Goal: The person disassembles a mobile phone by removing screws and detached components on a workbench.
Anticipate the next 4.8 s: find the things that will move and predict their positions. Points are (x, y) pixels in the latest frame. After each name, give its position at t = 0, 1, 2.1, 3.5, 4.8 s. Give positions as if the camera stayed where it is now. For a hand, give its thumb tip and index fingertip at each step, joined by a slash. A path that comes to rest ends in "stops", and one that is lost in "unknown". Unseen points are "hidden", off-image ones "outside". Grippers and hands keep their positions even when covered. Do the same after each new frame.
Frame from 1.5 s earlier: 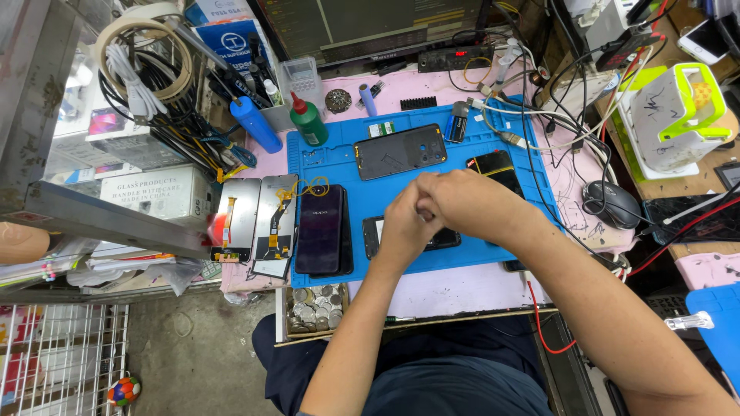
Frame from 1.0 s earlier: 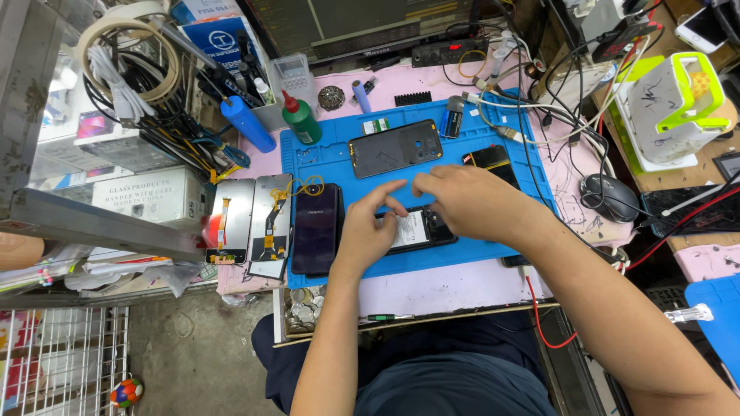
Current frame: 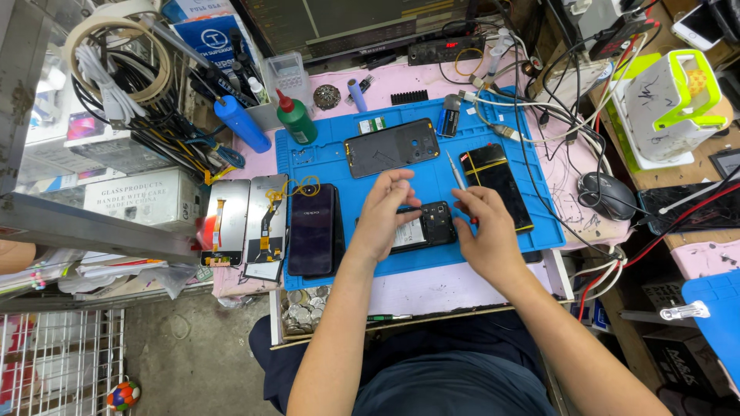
metal tweezers: (461, 187) (455, 189) (488, 230) (494, 217) (483, 211)
left hand: (404, 184)/(412, 176) (397, 172)/(400, 165) (414, 212)/(410, 190) (433, 257)/(422, 187) (432, 258)/(421, 189)
right hand: (460, 219)/(455, 191) (453, 220)/(447, 194) (483, 231)/(487, 225) (495, 221)/(497, 214) (477, 212)/(482, 207)

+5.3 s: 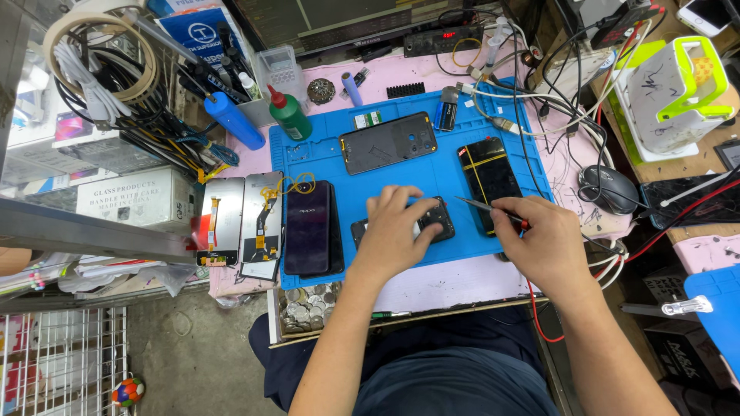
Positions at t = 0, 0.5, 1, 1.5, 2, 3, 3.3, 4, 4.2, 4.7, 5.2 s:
metal tweezers: (491, 209) (502, 207) (495, 198) (500, 210) (499, 211) (483, 218) (479, 217) (458, 239) (454, 238) (438, 231) (432, 223)
left hand: (439, 233)/(436, 205) (445, 213)/(446, 215) (377, 160)/(379, 160) (447, 236)/(444, 234) (445, 225)/(445, 225) (446, 227)/(444, 230) (444, 221)/(443, 222) (371, 157)/(371, 157) (409, 216)/(406, 215) (400, 218)/(397, 202) (388, 220)/(381, 202)
right hand: (495, 214)/(496, 202) (506, 209)/(506, 199) (506, 222)/(507, 195) (490, 239)/(486, 232) (486, 240)/(483, 234) (476, 247)/(471, 239) (473, 247)/(468, 240) (454, 245)/(453, 230) (451, 244)/(452, 231) (444, 241)/(448, 234) (436, 236)/(447, 234)

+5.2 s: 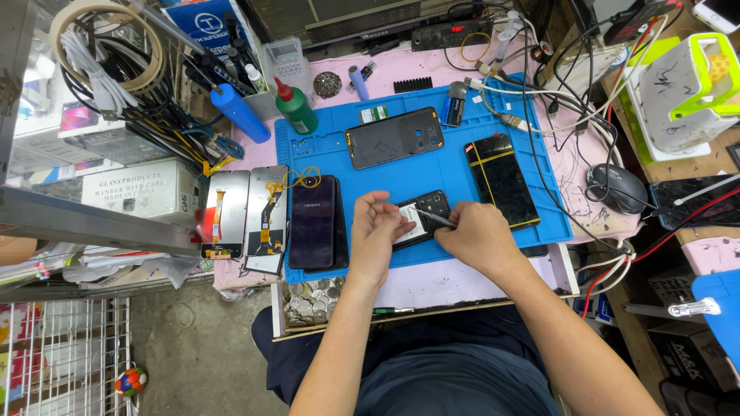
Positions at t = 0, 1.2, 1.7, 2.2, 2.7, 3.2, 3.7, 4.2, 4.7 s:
metal tweezers: (439, 218) (430, 226) (466, 194) (466, 196) (414, 212) (431, 188) (458, 170) (423, 196) (420, 190)
left hand: (395, 214)/(388, 195) (410, 205)/(438, 208) (379, 127)/(388, 118) (383, 144)/(402, 133) (365, 187)/(368, 167) (388, 202)/(391, 184) (400, 159)/(399, 157) (367, 144)/(370, 138) (365, 184)/(366, 176)
right hand: (443, 231)/(454, 229) (435, 225)/(429, 209) (480, 208)/(474, 200) (466, 208)/(466, 199) (434, 224)/(441, 225) (432, 209)/(436, 212) (442, 192)/(439, 188) (444, 206)/(449, 203) (436, 207)/(445, 204)

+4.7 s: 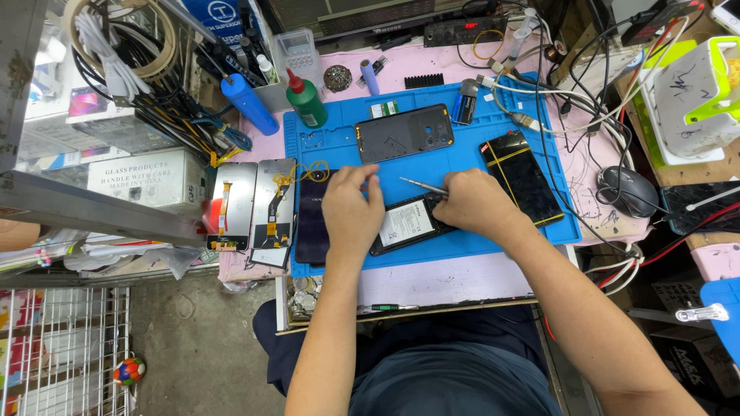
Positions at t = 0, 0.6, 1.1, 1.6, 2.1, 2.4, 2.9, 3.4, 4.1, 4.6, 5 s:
metal tweezers: (429, 187) (466, 142) (468, 161) (451, 175) (429, 177) (431, 175) (453, 141) (479, 142) (414, 190) (410, 187) (412, 184)
left hand: (374, 179)/(376, 170) (446, 183)/(453, 166) (395, 132)/(392, 131) (411, 181)/(410, 179) (408, 197)/(409, 192) (406, 198)/(408, 193) (431, 194)/(433, 174) (408, 141)/(407, 139) (396, 204)/(396, 192) stops
right hand: (445, 204)/(454, 201) (457, 174)/(455, 180) (461, 181)/(463, 179) (456, 189)/(459, 187) (451, 192)/(457, 186) (450, 191)/(459, 185) (452, 170)/(456, 175) (461, 170)/(457, 173) (431, 203)/(440, 205) stops

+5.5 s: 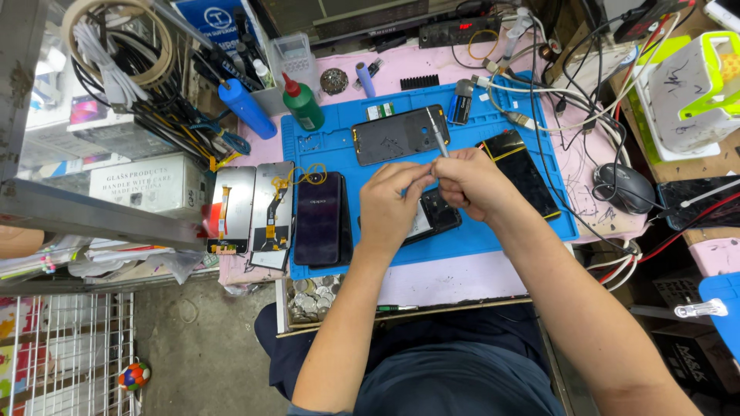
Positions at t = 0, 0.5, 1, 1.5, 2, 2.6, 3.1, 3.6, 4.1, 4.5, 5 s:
metal tweezers: (438, 135) (469, 153) (451, 196) (459, 201) (455, 202) (457, 199) (460, 195) (478, 185) (484, 177) (476, 183) (468, 163)
small black motherboard cover: (441, 208) (441, 208) (441, 208) (440, 206) (440, 205) (441, 206) (441, 195) (450, 183) (403, 136) (397, 142) (397, 142)
left hand: (432, 179)/(428, 164) (392, 130)/(392, 128) (410, 197)/(408, 187) (397, 197)/(411, 192) (389, 191)/(409, 191) (392, 190)/(410, 191) (421, 210)/(415, 188) (426, 190)/(430, 155) (383, 142)/(388, 128) (419, 217)/(405, 180) (427, 233)/(400, 201)
right hand: (435, 166)/(441, 175) (447, 182)/(449, 185) (447, 216)/(455, 204) (453, 228)/(456, 208) (445, 234)/(455, 205) (451, 231)/(454, 209) (451, 221)/(455, 208) (460, 198)/(472, 212) (479, 199)/(483, 181) (472, 207)/(480, 193) (467, 222)/(471, 197)

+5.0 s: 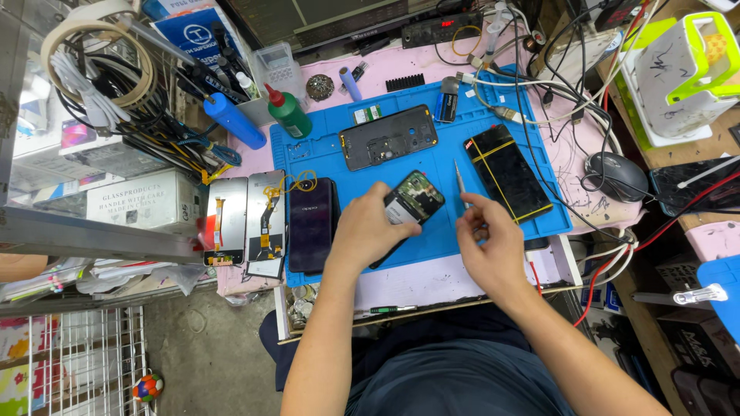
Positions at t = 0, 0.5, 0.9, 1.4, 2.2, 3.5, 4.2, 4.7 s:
opened black phone with white battery: (401, 213) (428, 221) (431, 214) (427, 223) stops
left hand: (419, 236)/(391, 205) (415, 214)/(418, 195) (415, 215)/(410, 186) (413, 222)/(406, 193) (397, 201)/(391, 185) (418, 223)/(390, 182) (421, 225)/(406, 184) (424, 225)/(416, 189)
right hand: (458, 223)/(461, 198) (443, 211)/(434, 199) (443, 200)/(438, 182) (443, 207)/(445, 172) (440, 212)/(441, 178) stops

